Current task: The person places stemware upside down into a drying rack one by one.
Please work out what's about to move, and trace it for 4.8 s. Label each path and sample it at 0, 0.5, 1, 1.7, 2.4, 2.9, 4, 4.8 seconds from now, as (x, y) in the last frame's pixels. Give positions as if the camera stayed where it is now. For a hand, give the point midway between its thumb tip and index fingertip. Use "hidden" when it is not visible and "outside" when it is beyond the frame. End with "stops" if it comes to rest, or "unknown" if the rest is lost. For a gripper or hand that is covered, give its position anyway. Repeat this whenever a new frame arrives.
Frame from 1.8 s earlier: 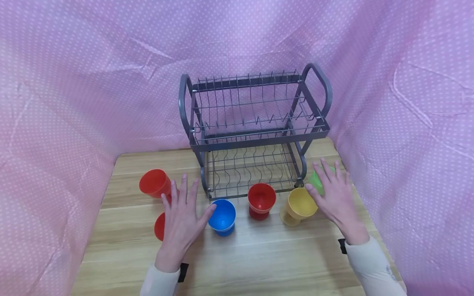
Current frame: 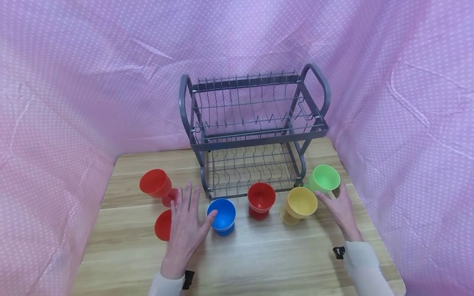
green plastic goblet: (323, 180) (322, 180) (330, 179) (334, 174) (309, 176) (276, 182) (256, 192) (253, 197)
left hand: (205, 202) (206, 203) (206, 202) (204, 198) (207, 189) (213, 187) (226, 191) (238, 196)
right hand: (327, 184) (328, 184) (334, 180) (336, 175) (310, 177) (276, 183) (250, 196) (242, 203)

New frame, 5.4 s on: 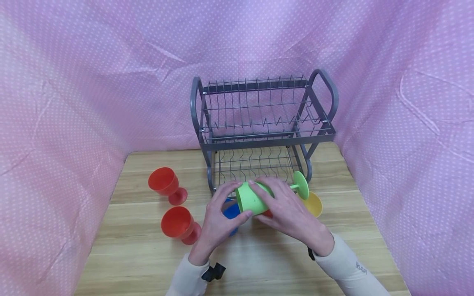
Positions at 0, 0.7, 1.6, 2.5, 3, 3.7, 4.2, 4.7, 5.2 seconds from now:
green plastic goblet: (259, 196) (257, 187) (251, 182) (255, 183) (259, 182) (275, 179) (282, 176) (298, 162) (315, 139)
left hand: (245, 198) (235, 190) (225, 186) (228, 186) (230, 185) (221, 173) (209, 155) stops
right hand: (251, 202) (270, 199) (269, 189) (266, 177) (271, 176) (286, 175) (295, 171) (310, 157) (328, 133)

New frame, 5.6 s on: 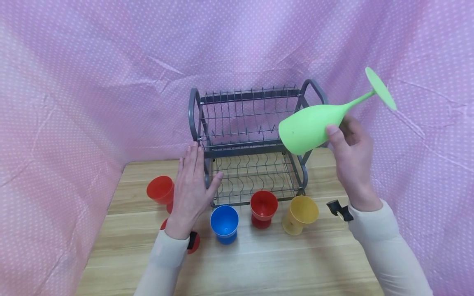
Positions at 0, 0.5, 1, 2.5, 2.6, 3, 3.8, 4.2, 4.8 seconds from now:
green plastic goblet: (318, 123) (317, 102) (308, 91) (292, 102) stops
right hand: (330, 118) (329, 95) (316, 80) (297, 89) (297, 89) (296, 89) (313, 94) (327, 121) (328, 166)

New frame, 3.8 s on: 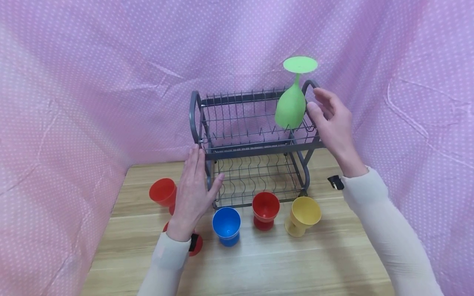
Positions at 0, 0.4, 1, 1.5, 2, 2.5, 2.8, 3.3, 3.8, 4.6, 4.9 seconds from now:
yellow plastic goblet: (303, 215) (303, 215) (303, 215) (303, 215) (303, 215) (303, 215) (302, 214) (303, 215) (306, 212) (301, 206) (292, 203)
left hand: (210, 163) (210, 162) (208, 167) (212, 186) (216, 199) (218, 206) (218, 207) (218, 208) (219, 209) (222, 205) (224, 204)
right hand: (313, 95) (327, 121) (329, 166) (320, 188) (315, 203) (313, 213) (311, 216) (309, 218) (311, 216) (305, 210) (295, 207)

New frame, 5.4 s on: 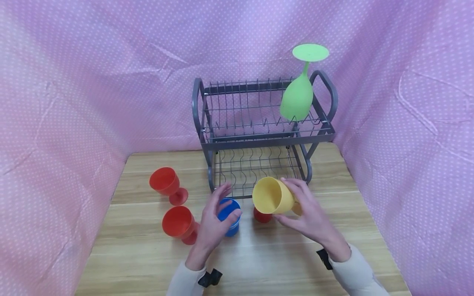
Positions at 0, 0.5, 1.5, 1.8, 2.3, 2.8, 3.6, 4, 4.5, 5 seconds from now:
yellow plastic goblet: (276, 197) (266, 200) (263, 203) (263, 203) (260, 199) (255, 191) (254, 188) (255, 189) (256, 190) (258, 186)
left hand: (233, 196) (238, 197) (248, 203) (248, 203) (242, 200) (232, 196) (229, 194) stops
right hand: (277, 202) (263, 204) (256, 208) (256, 207) (257, 208) (272, 204) (274, 192) (273, 187) (268, 184) (268, 181)

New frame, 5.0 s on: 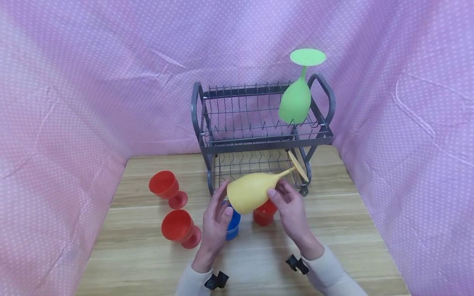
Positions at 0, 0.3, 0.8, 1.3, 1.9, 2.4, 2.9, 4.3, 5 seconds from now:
yellow plastic goblet: (257, 189) (260, 187) (264, 187) (263, 187) (264, 187) (265, 183) (271, 163) (265, 91) (261, 93)
left hand: (227, 195) (221, 193) (202, 171) (187, 137) (191, 122) stops
right hand: (267, 184) (271, 181) (274, 180) (274, 180) (275, 180) (275, 177) (283, 157) (272, 79) (263, 81)

